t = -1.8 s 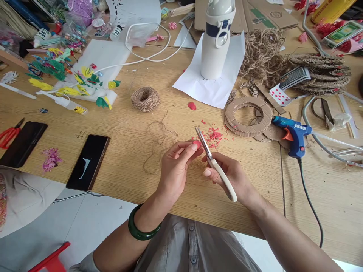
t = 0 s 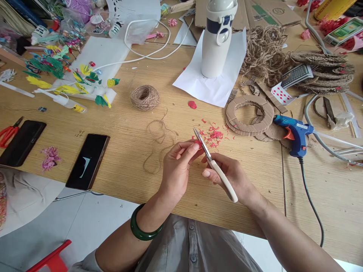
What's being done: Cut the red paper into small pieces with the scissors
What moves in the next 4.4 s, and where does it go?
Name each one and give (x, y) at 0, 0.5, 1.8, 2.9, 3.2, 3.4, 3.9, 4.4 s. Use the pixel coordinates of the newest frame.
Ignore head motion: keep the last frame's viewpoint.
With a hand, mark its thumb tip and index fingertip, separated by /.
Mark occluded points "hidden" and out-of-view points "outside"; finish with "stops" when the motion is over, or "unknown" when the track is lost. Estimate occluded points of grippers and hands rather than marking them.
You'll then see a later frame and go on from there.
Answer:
white-handled scissors: (215, 165) (214, 166) (213, 165) (229, 154) (219, 164) (217, 166) stops
small red paper piece: (198, 144) (196, 145) (193, 148) (209, 162) (198, 146) stops
left hand: (199, 144)/(198, 148) (198, 145)/(196, 147) (193, 144)/(193, 146) (211, 158)/(210, 158) (198, 146)/(199, 146) (200, 145)/(201, 146) stops
right hand: (199, 174)/(204, 168) (198, 175)/(204, 168) (197, 173)/(203, 167) (211, 157)/(215, 149) (202, 170)/(206, 164) (200, 175)/(207, 171) stops

